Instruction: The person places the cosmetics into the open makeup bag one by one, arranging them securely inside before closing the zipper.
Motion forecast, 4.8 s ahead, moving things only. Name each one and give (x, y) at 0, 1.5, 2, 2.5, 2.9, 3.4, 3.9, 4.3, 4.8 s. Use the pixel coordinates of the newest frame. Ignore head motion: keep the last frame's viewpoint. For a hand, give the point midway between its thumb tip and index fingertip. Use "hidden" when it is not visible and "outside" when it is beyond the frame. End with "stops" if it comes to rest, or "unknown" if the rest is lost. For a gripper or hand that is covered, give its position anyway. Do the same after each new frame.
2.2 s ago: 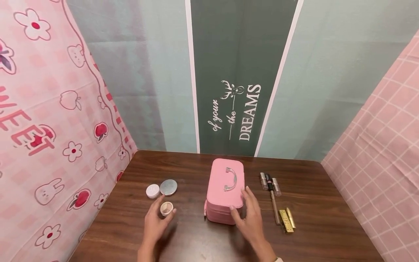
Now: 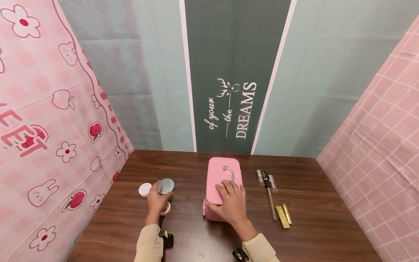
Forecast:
pink makeup case: (223, 188) (224, 187) (225, 186) (226, 186) (228, 186) (231, 186) (233, 187) (235, 187) (237, 186)
round silver compact: (166, 186) (166, 189) (167, 187) (171, 187) (174, 185) (185, 185) (190, 183) (195, 182) (202, 180)
left hand: (167, 189) (167, 191) (168, 190) (171, 190) (175, 188) (186, 187) (192, 185) (198, 184) (204, 181)
right hand: (215, 197) (220, 196) (226, 193) (234, 192) (241, 190) (255, 187) (266, 185) (272, 184) (272, 190)

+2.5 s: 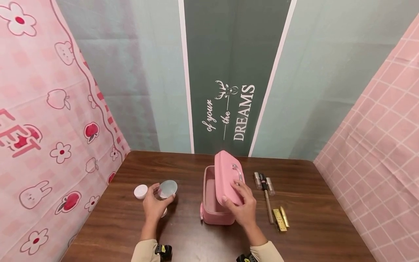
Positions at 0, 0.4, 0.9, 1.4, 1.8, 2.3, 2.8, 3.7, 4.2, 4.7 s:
pink makeup case: (224, 188) (225, 189) (229, 189) (230, 190) (233, 189) (234, 189) stops
round silver compact: (168, 189) (171, 187) (182, 187) (188, 185) (193, 184) (199, 182) (205, 181) (213, 177) (217, 175) (220, 175)
left hand: (168, 192) (172, 191) (183, 189) (189, 188) (195, 186) (202, 183) (204, 181) (216, 179) (220, 176) (223, 176)
right hand: (232, 194) (239, 193) (252, 189) (264, 187) (270, 186) (270, 193) (267, 198) (270, 199) (271, 199) (273, 201)

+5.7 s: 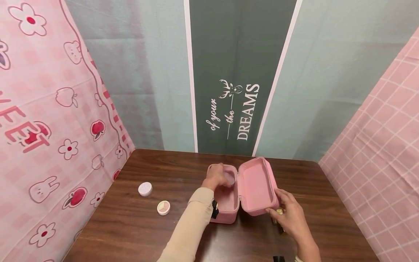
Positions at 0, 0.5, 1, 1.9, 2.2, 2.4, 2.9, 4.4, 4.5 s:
left hand: (232, 178) (233, 178) (232, 178) (233, 187) (235, 190) (232, 189) (221, 186) (198, 198) (196, 200)

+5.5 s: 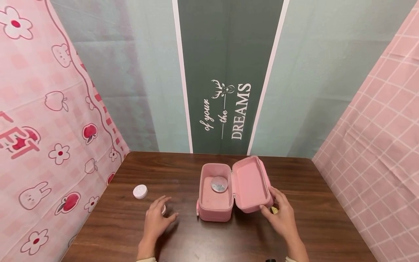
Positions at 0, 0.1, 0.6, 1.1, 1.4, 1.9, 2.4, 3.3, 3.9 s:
small beige concealer pot: (162, 210) (162, 210) (159, 210) (158, 209) (159, 210) (160, 209) (161, 206) (170, 203) (180, 194)
left hand: (177, 209) (175, 209) (167, 209) (163, 211) (162, 211) (164, 209) (165, 206) (174, 203) (185, 193)

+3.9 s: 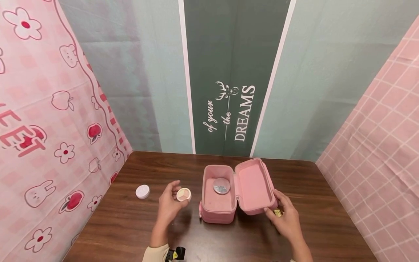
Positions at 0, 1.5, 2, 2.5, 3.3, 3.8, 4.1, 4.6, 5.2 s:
small beige concealer pot: (183, 195) (204, 188) (209, 187) (216, 185) (222, 186) (223, 186) (223, 187) (226, 192) (215, 205)
left hand: (187, 194) (209, 187) (214, 186) (220, 184) (226, 184) (228, 183) (228, 185) (231, 189) (231, 190)

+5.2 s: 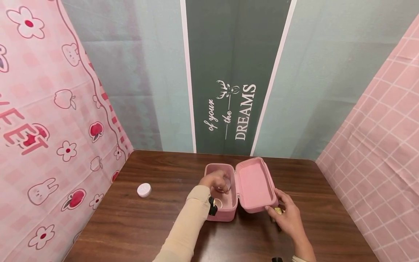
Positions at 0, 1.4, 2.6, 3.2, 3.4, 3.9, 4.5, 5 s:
left hand: (232, 188) (223, 192) (200, 189) (182, 188) (176, 188) (166, 192) (152, 192) (147, 190)

